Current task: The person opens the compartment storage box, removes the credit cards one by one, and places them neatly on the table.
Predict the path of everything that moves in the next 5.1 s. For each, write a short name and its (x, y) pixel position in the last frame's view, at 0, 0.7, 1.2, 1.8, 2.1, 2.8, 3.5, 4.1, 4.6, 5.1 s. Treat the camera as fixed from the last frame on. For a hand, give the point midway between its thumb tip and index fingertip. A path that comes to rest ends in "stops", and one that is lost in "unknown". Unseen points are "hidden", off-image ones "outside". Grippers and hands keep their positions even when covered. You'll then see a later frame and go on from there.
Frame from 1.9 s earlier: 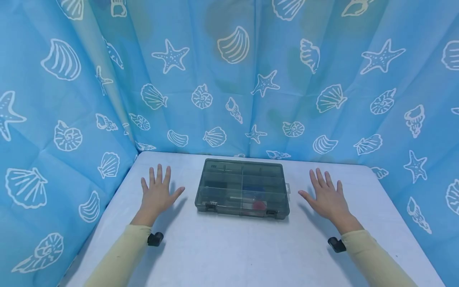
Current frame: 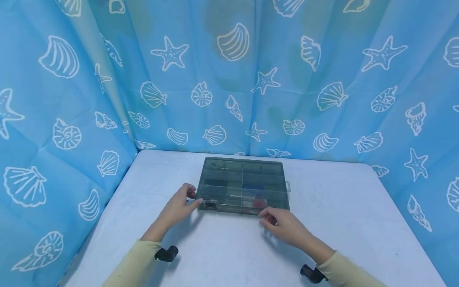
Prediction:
right hand: (261, 217) (242, 217) (231, 214) (221, 212) (218, 211) (214, 208) (214, 206) (213, 209) (216, 209) (227, 210)

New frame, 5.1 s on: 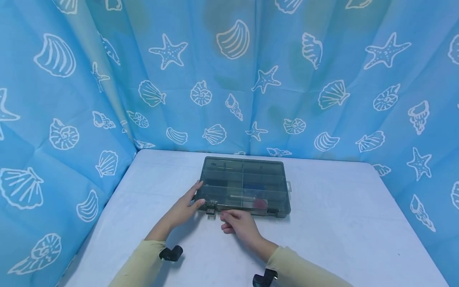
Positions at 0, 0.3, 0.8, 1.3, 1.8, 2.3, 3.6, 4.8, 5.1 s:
right hand: (227, 211) (234, 211) (248, 213) (262, 213) (270, 212) (273, 211) (293, 209) (284, 200) (285, 198)

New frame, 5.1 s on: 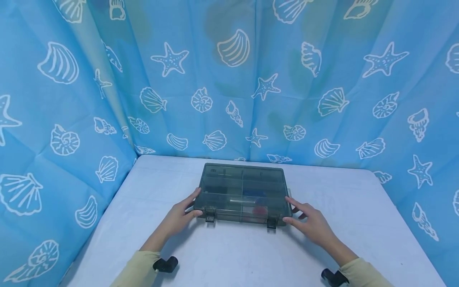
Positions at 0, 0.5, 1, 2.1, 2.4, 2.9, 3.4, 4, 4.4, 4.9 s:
translucent gray compartment storage box: (242, 195) (242, 200) (238, 213) (232, 232) (231, 231) (231, 227) (232, 223) (233, 220) stops
left hand: (207, 197) (203, 196) (197, 195) (187, 185) (187, 178) (188, 167) (191, 159) (195, 167) (196, 171) (197, 179)
right hand: (285, 205) (286, 205) (288, 203) (291, 196) (294, 188) (292, 177) (289, 166) (286, 170) (283, 178) (279, 185)

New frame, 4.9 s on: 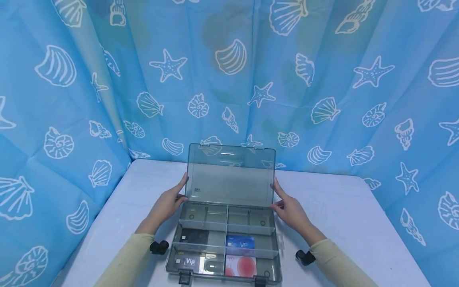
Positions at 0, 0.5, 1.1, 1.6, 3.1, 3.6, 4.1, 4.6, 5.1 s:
left hand: (192, 183) (193, 189) (192, 191) (191, 193) (192, 216) (194, 225) stops
right hand: (274, 190) (273, 194) (272, 198) (273, 200) (269, 219) (266, 226) (266, 231) (262, 232) (258, 236)

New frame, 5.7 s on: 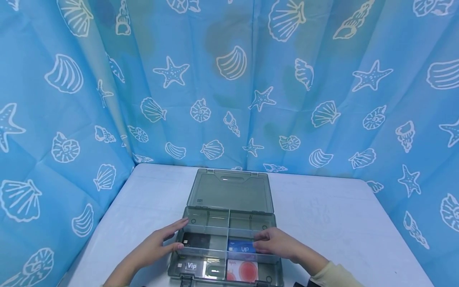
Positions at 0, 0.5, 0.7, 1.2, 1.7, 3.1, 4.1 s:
blue VIP credit card: (242, 248) (242, 247) (242, 244) (237, 242) (237, 241) (252, 237) (285, 222)
right hand: (256, 238) (256, 235) (255, 232) (248, 225) (242, 229) (262, 225) (295, 212)

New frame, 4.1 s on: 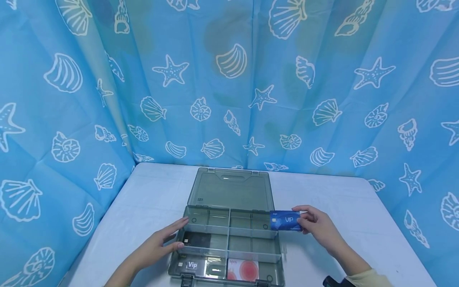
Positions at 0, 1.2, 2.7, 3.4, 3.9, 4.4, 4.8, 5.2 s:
blue VIP credit card: (285, 221) (299, 219) stops
right hand: (296, 211) (307, 213) (306, 214) (299, 215) (285, 222) (275, 234) (269, 244) (266, 253)

